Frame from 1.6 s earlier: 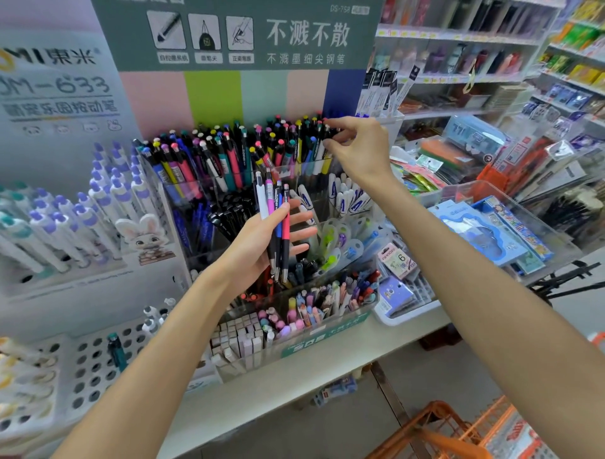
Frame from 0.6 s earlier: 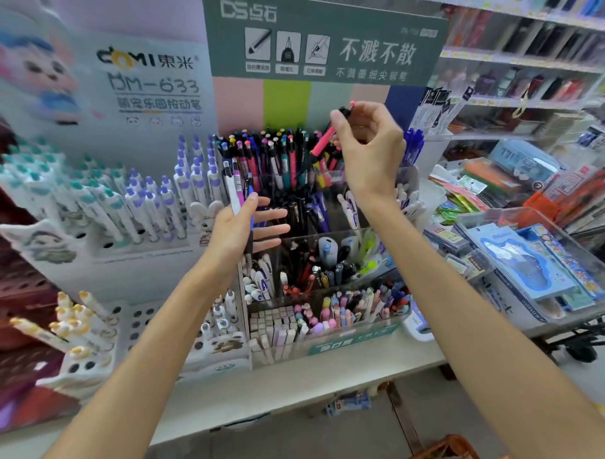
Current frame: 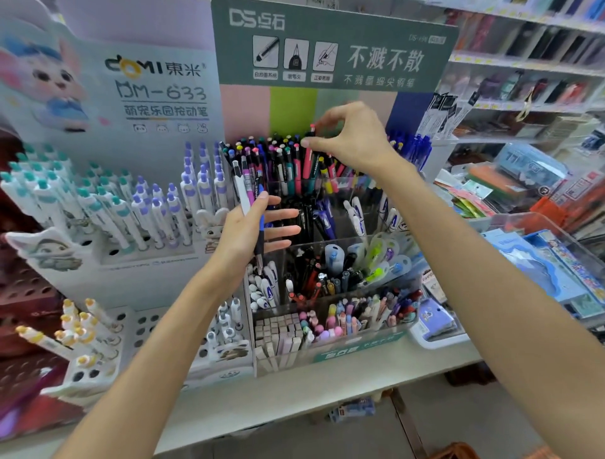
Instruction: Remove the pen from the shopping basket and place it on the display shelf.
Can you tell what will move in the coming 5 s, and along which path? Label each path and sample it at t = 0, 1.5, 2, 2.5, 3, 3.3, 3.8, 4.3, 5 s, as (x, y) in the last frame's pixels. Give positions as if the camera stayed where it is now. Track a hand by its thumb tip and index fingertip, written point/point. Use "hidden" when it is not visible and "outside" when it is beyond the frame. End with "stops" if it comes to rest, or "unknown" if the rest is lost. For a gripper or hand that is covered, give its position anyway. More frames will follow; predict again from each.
blue and black pen: (262, 222) (396, 148) (360, 152) (352, 171) hidden hidden hidden hidden hidden
magenta and black pen: (251, 197) (287, 189) (296, 188) (299, 184) (330, 175) (322, 143) (308, 171) hidden hidden
white and black pen: (244, 201) (277, 195) (287, 194) (286, 192) (281, 187) (253, 193) (261, 211) (294, 183) (268, 162)
left hand: (264, 189)/(282, 196) (295, 187)/(313, 194) (305, 187)/(321, 192) (301, 179)/(314, 193) (293, 184)/(312, 193) (268, 185)/(279, 189) (263, 188)/(282, 190) (294, 185)/(296, 171) (231, 166)/(221, 145)
right hand: (300, 140)/(313, 134) (441, 111)/(430, 124) (370, 122)/(368, 129) (354, 148)/(362, 146) (354, 146)/(339, 154) (335, 118)/(332, 118) (299, 154)/(305, 141) (298, 153)/(296, 151) (256, 130)/(264, 115)

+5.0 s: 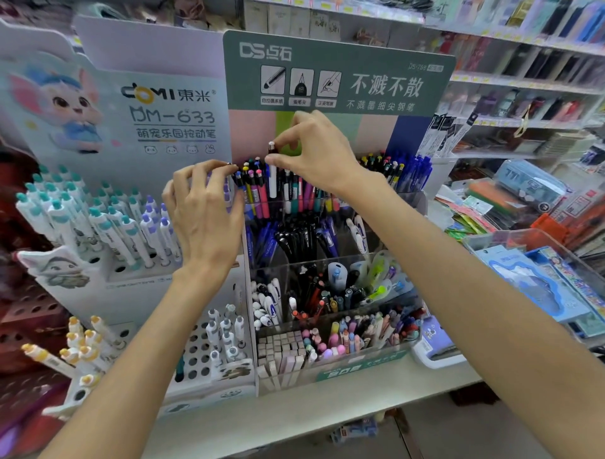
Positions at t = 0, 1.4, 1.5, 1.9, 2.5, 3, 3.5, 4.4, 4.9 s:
white and black pen: (273, 184) (271, 201) stops
left hand: (237, 186)/(228, 166) (253, 175)/(249, 127) (259, 181)/(244, 132) (247, 175)/(253, 152) (261, 176)/(252, 147) (260, 176)/(253, 145) (256, 182)/(249, 147) (294, 181)/(292, 159) (301, 164)/(294, 153)
right hand: (262, 153)/(269, 138) (273, 186)/(276, 157) (266, 186)/(267, 156) (267, 179)/(268, 155) (267, 180)/(269, 158) (264, 182)/(267, 160) (266, 175)/(272, 165) (314, 180)/(314, 162) (306, 172)/(305, 157)

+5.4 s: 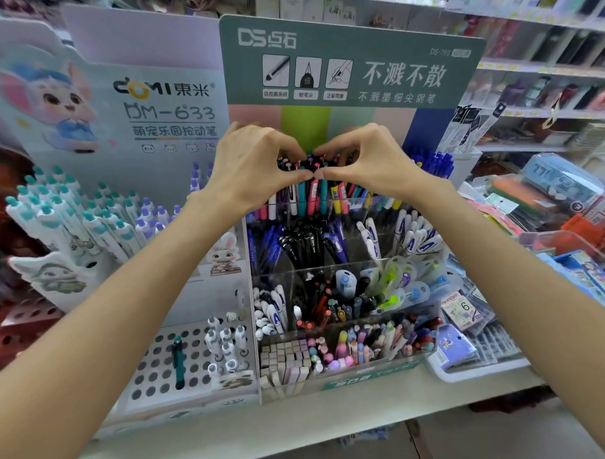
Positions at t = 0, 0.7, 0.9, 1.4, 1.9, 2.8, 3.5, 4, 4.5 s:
left hand: (321, 164)/(308, 147) (331, 162)/(315, 155) (313, 173)/(304, 159) (310, 171)/(302, 162) (349, 177)/(339, 152) (358, 165)/(356, 151) (361, 162)/(353, 148) (361, 170)/(348, 152) (361, 170)/(351, 150)
right hand: (314, 172)/(312, 152) (326, 158)/(314, 153) (314, 169)/(312, 154) (332, 142)/(332, 147) (357, 187)/(359, 160) (359, 178)/(359, 163) (359, 177)/(362, 156) (372, 168)/(371, 161) (370, 166)/(372, 157)

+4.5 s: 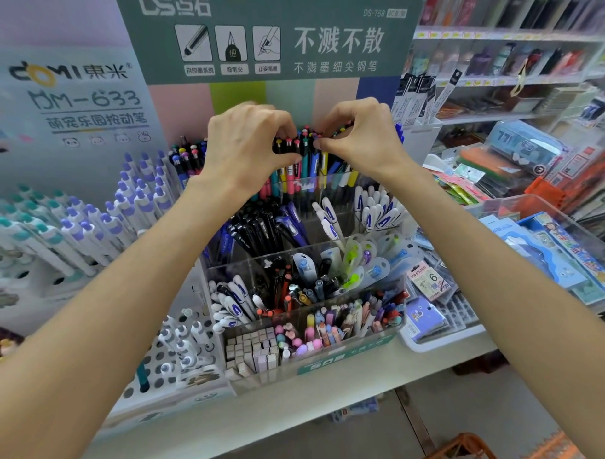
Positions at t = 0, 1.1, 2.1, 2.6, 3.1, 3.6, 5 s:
left hand: (305, 148)/(294, 127) (301, 158)/(301, 144) (303, 143)/(296, 131) (327, 139)/(314, 116) (356, 138)/(351, 126) (344, 135)/(341, 119) (337, 146)/(341, 129)
right hand: (317, 143)/(318, 133) (335, 142)/(338, 127) (313, 149)/(312, 136) (373, 120)/(364, 109) (352, 151)/(355, 133) (352, 144)/(349, 127) (346, 145)/(348, 134)

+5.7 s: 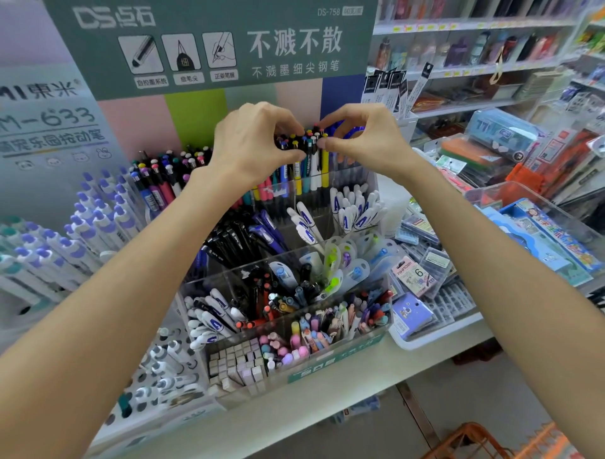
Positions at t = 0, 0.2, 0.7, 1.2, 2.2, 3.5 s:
left hand: (311, 146)/(303, 125) (319, 126)/(315, 105) (355, 130)/(345, 121) (347, 127)/(338, 123) (356, 144)/(341, 123) (357, 133)/(340, 120)
right hand: (319, 140)/(320, 126) (382, 105)/(377, 95) (357, 150)/(362, 138) (354, 160)/(366, 135) (359, 151)/(365, 132) (349, 146)/(360, 107)

